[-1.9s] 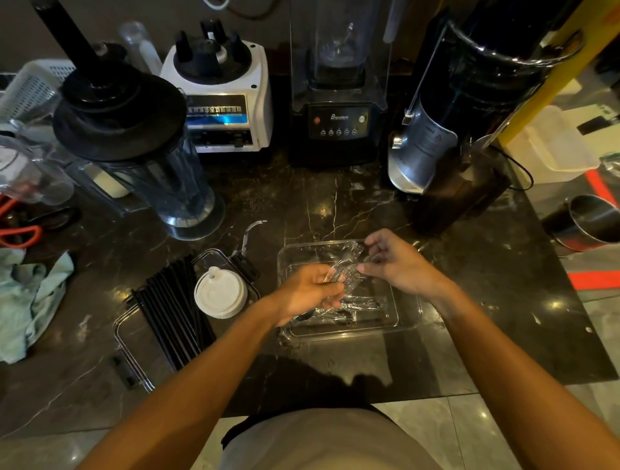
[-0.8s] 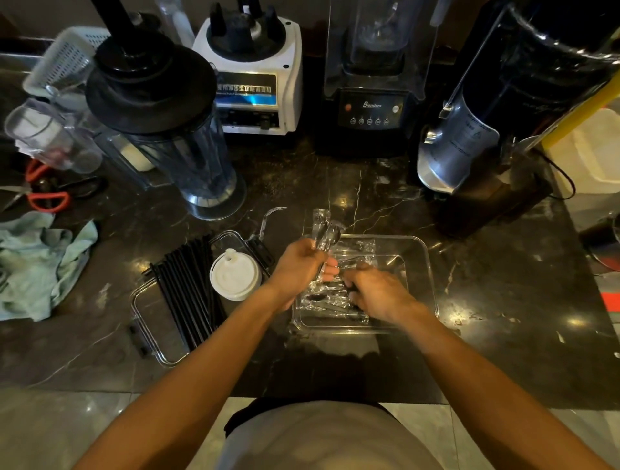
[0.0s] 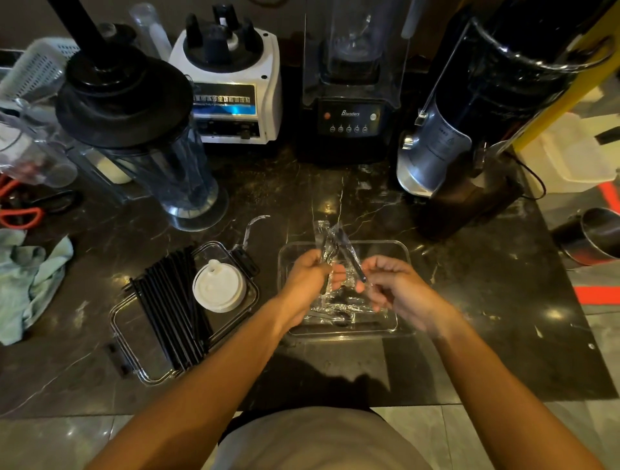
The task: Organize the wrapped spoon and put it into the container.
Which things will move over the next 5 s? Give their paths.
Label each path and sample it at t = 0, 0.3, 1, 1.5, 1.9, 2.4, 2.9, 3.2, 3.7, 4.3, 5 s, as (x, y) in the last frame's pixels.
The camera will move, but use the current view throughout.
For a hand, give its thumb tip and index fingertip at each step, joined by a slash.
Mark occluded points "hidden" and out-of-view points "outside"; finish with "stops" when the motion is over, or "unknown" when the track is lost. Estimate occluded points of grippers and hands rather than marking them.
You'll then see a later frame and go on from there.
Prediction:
bunch of plastic-wrapped black spoons: (326, 250) (334, 258) (283, 249) (292, 251) (321, 258) (328, 264) (289, 247) (283, 249) (288, 248) (276, 253) (315, 255)
plastic-wrapped black spoons: hidden hidden (321, 283) (341, 266) (354, 262) hidden hidden hidden hidden hidden hidden
plastic-wrapped black spoons: (337, 310) (337, 310) (337, 310) (337, 310) (337, 310) (337, 310) (337, 310) (309, 316) (303, 315) (304, 327) (363, 259)
left hand: (332, 269)/(339, 262) (342, 268)/(346, 264) (283, 246)/(291, 245) (294, 248)/(303, 249) (329, 263)/(335, 257) (337, 264)/(341, 261) (291, 244)/(297, 240) (286, 246)/(292, 241) (291, 244)/(299, 241) (278, 249)/(286, 245) (320, 254)/(329, 252)
right hand: (362, 281)/(355, 277) (346, 289)/(338, 287) (342, 284)/(339, 273) (351, 285)/(350, 288) (366, 282)/(360, 292) (339, 294)/(334, 290) (337, 322)/(341, 308) (343, 306)/(349, 311) (347, 301)/(341, 311) (344, 300)/(312, 296) (362, 274)/(360, 268)

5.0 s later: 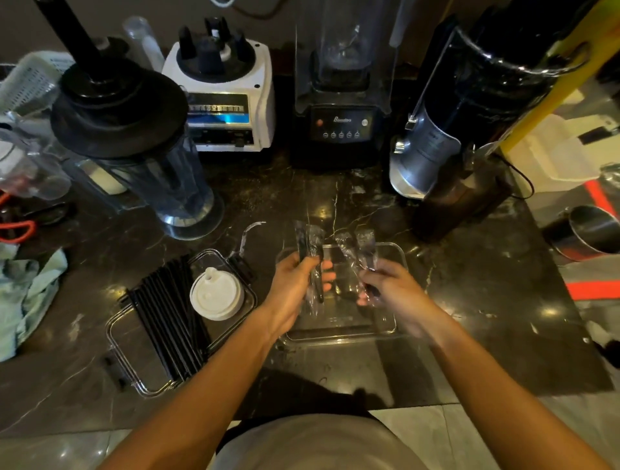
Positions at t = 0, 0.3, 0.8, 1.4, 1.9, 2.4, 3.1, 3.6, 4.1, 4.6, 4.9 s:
bunch of plastic-wrapped black spoons: (312, 259) (348, 277) (354, 287) (351, 289) (352, 284) (353, 281) (352, 276) (356, 275) stops
plastic-wrapped black spoons: (360, 257) (381, 277) hidden hidden hidden hidden hidden hidden hidden hidden hidden
bundle of black straws: (170, 319) (170, 319) (170, 319) (170, 319) (170, 319) (170, 319) (170, 319) (170, 319) (170, 319) (170, 319) (137, 333)
left hand: (317, 258)/(325, 256) (344, 269)/(350, 274) (358, 280)/(358, 282) (341, 284)/(343, 268) (331, 272)/(337, 262) (322, 278)/(325, 270) (322, 279)/(324, 271) (326, 284)/(334, 277) (325, 271)/(327, 262) (193, 266)/(179, 254) (174, 326)/(130, 329)
right hand: (359, 276)/(357, 270) (356, 284)/(349, 283) (359, 293)/(354, 290) (366, 301)/(362, 292) (364, 305)/(359, 293) (363, 303)/(356, 289) (371, 298)/(362, 289) (369, 297)/(365, 289) (364, 287)/(363, 278) (221, 264)/(224, 244) (166, 303)/(136, 281)

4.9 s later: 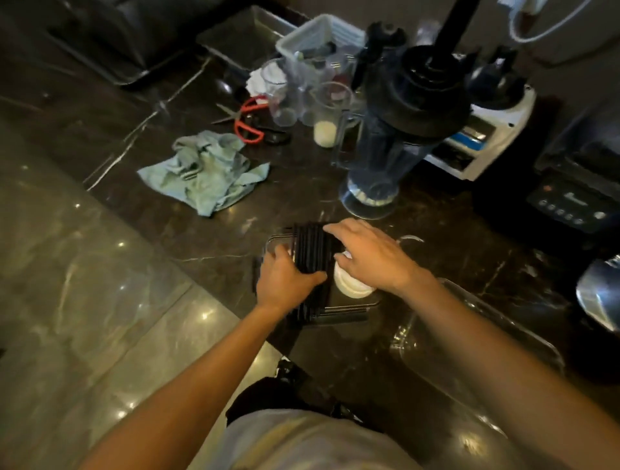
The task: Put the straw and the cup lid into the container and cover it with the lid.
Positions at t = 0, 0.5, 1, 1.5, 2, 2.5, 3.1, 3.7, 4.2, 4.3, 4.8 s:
bundle of black straws: (310, 262) (314, 256) (302, 260) (298, 260) (405, 244) (489, 351) (469, 351) (482, 384) (472, 384) stops
left hand: (325, 275)/(290, 252) (338, 287)/(292, 261) (304, 274)/(280, 257) (299, 266)/(285, 257) (390, 250)/(389, 233) (468, 349)/(471, 337) (451, 355)/(457, 343) (461, 394)/(477, 375) (444, 385)/(459, 375) (444, 387)/(459, 377) (446, 378)/(464, 364)
right hand: (336, 254)/(326, 223) (336, 260)/(309, 229) (327, 258)/(296, 239) (315, 256)/(301, 246) (406, 258)/(413, 238) (479, 362)/(488, 348) (461, 364)/(465, 347) (479, 396)/(475, 378) (477, 403)/(478, 384) (480, 404)/(480, 381) (487, 399)/(487, 370)

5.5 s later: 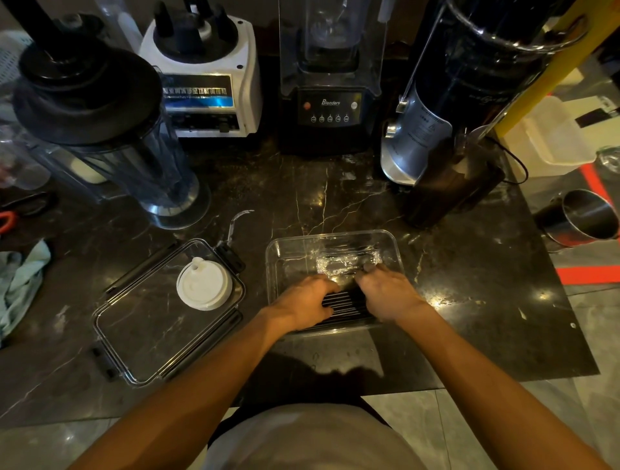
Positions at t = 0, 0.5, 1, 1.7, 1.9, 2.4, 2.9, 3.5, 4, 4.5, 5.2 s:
bunch of plastic-wrapped black spoons: (348, 263) (330, 264) (344, 267) stops
stack of white cup lids: (203, 284) (203, 284) (203, 284) (202, 285) (200, 285) (198, 286) (194, 295) (174, 290) (212, 273) (288, 254) (326, 251)
left hand: (332, 308)/(340, 292) (320, 287)/(329, 273) (216, 254)/(213, 236) (194, 291)/(194, 291) (190, 288)/(192, 290) (199, 290)/(190, 290) (190, 293)/(186, 292) (170, 281)/(182, 272) (206, 260)/(221, 249) (284, 246)/(285, 238) (295, 239)/(321, 238)
right hand: (368, 292)/(357, 280) (351, 268)/(346, 264) (242, 243)/(238, 234) (207, 273)/(222, 274) (202, 278)/(221, 267) (201, 286)/(220, 269) (192, 296)/(209, 283) (175, 288)/(186, 278) (218, 271)/(221, 256) (297, 256)/(297, 239) (339, 244)/(336, 229)

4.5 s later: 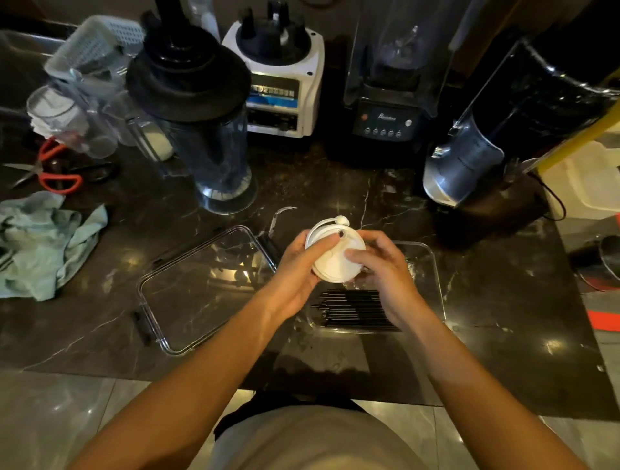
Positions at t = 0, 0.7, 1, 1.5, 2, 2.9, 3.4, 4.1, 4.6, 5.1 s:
bundle of black straws: (358, 309) (358, 309) (358, 309) (358, 309) (358, 309) (358, 309) (377, 308) (370, 307) stops
stack of white cup lids: (335, 251) (369, 254) (368, 256) (364, 265) (345, 268) (336, 271) stops
left hand: (333, 243)/(332, 236) (341, 239)/(363, 242) (348, 236)/(369, 237) (354, 249)/(362, 254) (344, 268)/(337, 267) (351, 276)/(331, 267) (353, 316)/(356, 300) (316, 275)/(305, 257) (187, 283)/(152, 267) (147, 310)/(127, 309)
right hand: (347, 253)/(348, 237) (385, 249)/(383, 234) (384, 248)/(384, 240) (373, 256)/(379, 250) (355, 256)/(351, 253) (365, 279)/(369, 275) (392, 323)/(398, 314) (328, 254)/(332, 248) (230, 289)/(224, 249) (225, 314)/(215, 273)

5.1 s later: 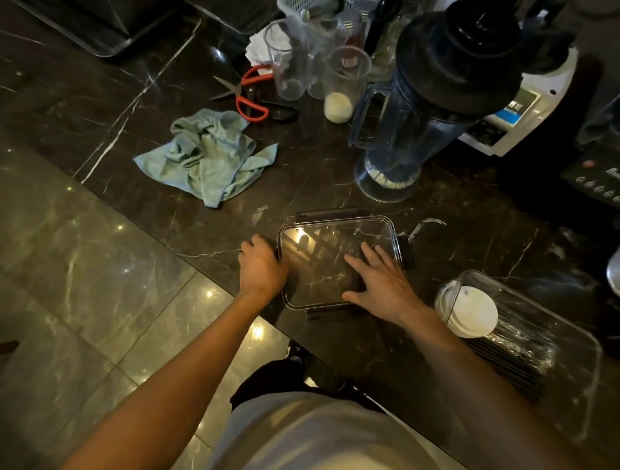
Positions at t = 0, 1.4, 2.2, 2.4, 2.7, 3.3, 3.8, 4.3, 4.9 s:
clear container lid with black latches: (338, 262) (455, 209) (571, 328) (554, 348) (534, 351) (524, 351) (521, 351) (521, 354) (522, 348)
left hand: (284, 256)/(265, 246) (422, 168)/(400, 182) (524, 268)/(509, 281) (511, 298)/(505, 302) (483, 307)/(473, 305) (458, 303)/(450, 304) (447, 303)/(433, 311) (448, 305)/(442, 290) (469, 300)/(473, 280)
right hand: (343, 293)/(347, 250) (511, 244)/(525, 215) outside outside (615, 378)/(614, 386) (617, 378)/(593, 385) (617, 371)/(592, 380) (609, 378)/(610, 384) (593, 377)/(590, 377)

